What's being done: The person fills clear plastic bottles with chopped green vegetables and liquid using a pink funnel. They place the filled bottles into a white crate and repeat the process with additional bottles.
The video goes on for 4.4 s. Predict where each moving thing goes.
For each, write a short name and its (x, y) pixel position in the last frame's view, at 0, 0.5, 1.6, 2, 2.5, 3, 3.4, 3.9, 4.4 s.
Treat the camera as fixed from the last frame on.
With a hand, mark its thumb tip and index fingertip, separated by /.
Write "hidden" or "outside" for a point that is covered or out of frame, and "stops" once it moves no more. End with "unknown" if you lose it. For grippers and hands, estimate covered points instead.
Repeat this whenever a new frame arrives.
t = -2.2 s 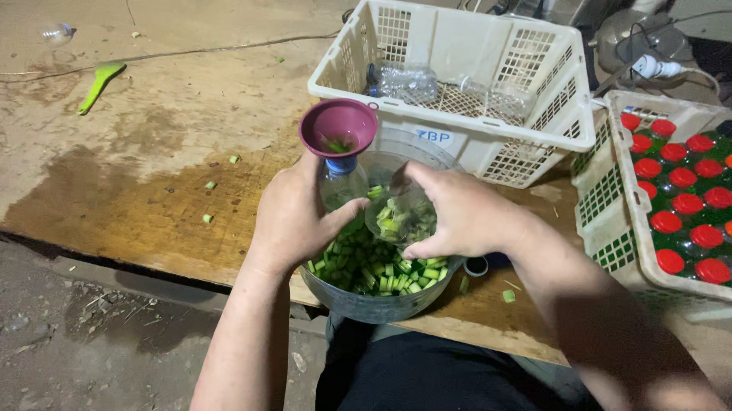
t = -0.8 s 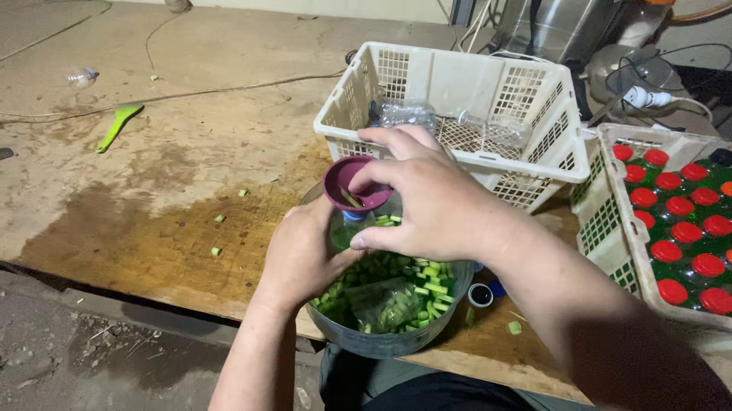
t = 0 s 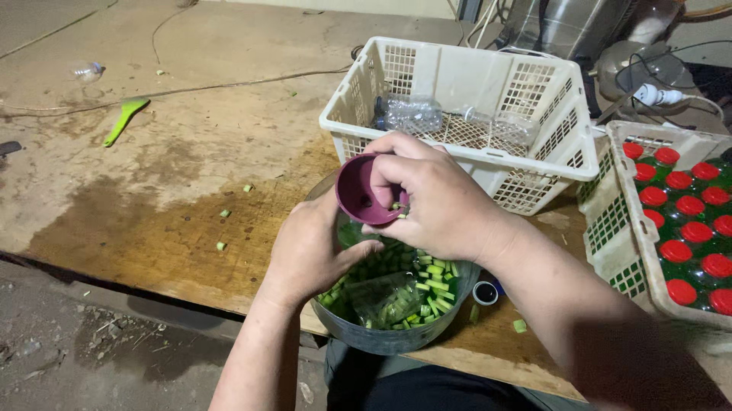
pink funnel: (369, 190) (370, 190) (359, 183) (356, 174) (348, 165) (350, 164) (345, 162) (341, 162) (339, 160)
clear plastic bottle with blue neck: (356, 234) (355, 233) (356, 232) (355, 226) (348, 220) (346, 220) (344, 217) (348, 220) (350, 216)
clear plastic scoop cup: (384, 299) (384, 299) (384, 299) (384, 299) (378, 301) (405, 314) (402, 301) (410, 280) (417, 268)
thin green vegetable strip: (397, 207) (402, 208) (380, 208) hidden hidden hidden hidden hidden hidden
left hand: (379, 248)/(365, 182) (381, 250)/(365, 182) (380, 249)/(361, 194) (378, 243)/(352, 183) (375, 236)/(341, 175) (376, 232)/(339, 175) (375, 232)/(339, 174) (378, 229)/(342, 174) (381, 228)/(347, 174)
right hand: (365, 223)/(394, 198) (369, 222)/(399, 199) (377, 218)/(393, 202) (423, 225)/(432, 184) (400, 323)/(409, 290) (431, 321)/(394, 308) (437, 317)/(388, 308) (439, 303)/(397, 266) (435, 303)/(399, 251)

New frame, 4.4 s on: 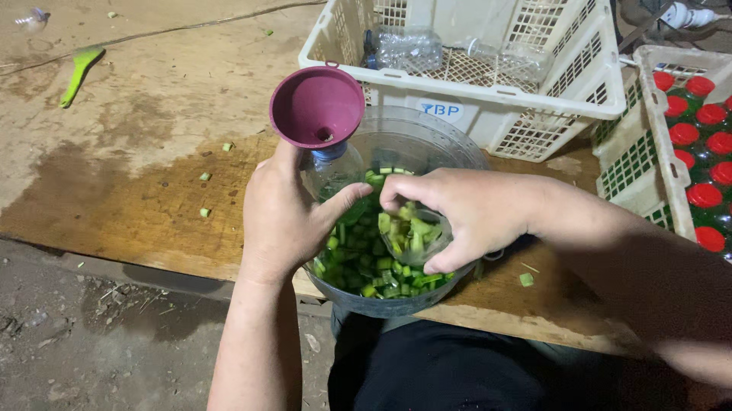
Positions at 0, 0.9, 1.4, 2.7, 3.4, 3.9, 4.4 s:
pink funnel: (317, 108) (332, 121) (337, 126) stops
clear plastic bottle with blue neck: (335, 177) (338, 188) stops
clear plastic scoop cup: (414, 232) (432, 73) (397, 77) (389, 72) (389, 69) (386, 73) (384, 78)
left hand: (372, 189)/(328, 125) (369, 205)/(329, 139) stops
right hand: (436, 268)/(394, 212) (434, 134)/(390, 7) (423, 129)/(354, 11) (429, 111)/(344, 13) (429, 98)/(343, 7) (427, 99)/(341, 16) (428, 99)/(342, 22)

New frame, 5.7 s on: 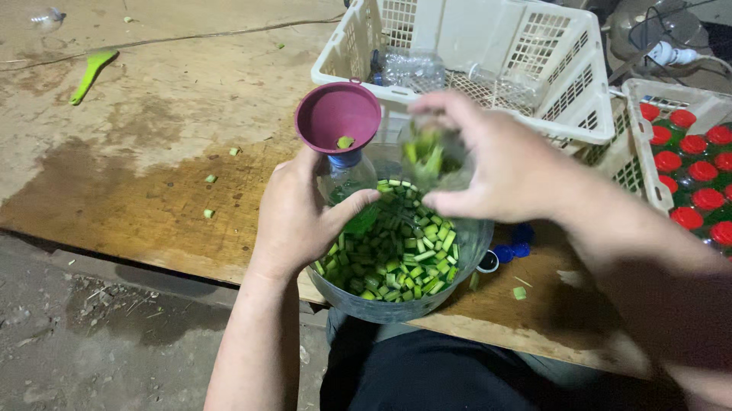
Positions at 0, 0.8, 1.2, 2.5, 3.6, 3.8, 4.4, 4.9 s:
pink funnel: (337, 119) (342, 115) (355, 114) (367, 139) (367, 139) (369, 140) (349, 133) (352, 134)
clear plastic bottle with blue neck: (348, 186) (338, 179) (341, 175) (359, 198) (360, 198) (361, 197) (351, 190) (350, 192)
clear plastic scoop cup: (436, 156) (377, 261) (372, 263) (456, 94) (427, 77) (427, 73) (425, 203) (397, 266)
small green vegetable chunk: (344, 142) (341, 138) (348, 138) (367, 157) (363, 154) (363, 152) (354, 148) (355, 154)
left hand: (378, 196)/(343, 139) (369, 189)/(328, 128) (372, 188)/(328, 142) (386, 211)/(365, 151) (386, 216)/(364, 148) (385, 216)/(365, 151) (382, 201)/(354, 145) (378, 206)/(353, 152)
right hand: (424, 204)/(404, 110) (416, 289)/(410, 252) (413, 287)/(371, 241) (463, 158)/(446, 50) (446, 138)/(434, 27) (446, 134)/(436, 23) (449, 252)/(413, 179) (426, 266)/(423, 239)

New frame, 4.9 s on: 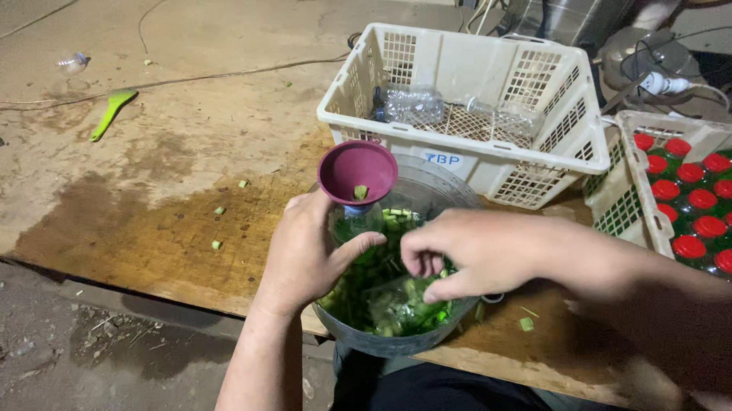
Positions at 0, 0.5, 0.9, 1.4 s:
pink funnel: (357, 174) (364, 180) (384, 190) (372, 195)
small green vegetable chunk: (360, 192) (366, 200) (380, 204) (399, 210)
right hand: (430, 299)/(426, 272) (390, 249)/(365, 189) (382, 220)/(393, 199) (386, 220)/(373, 194)

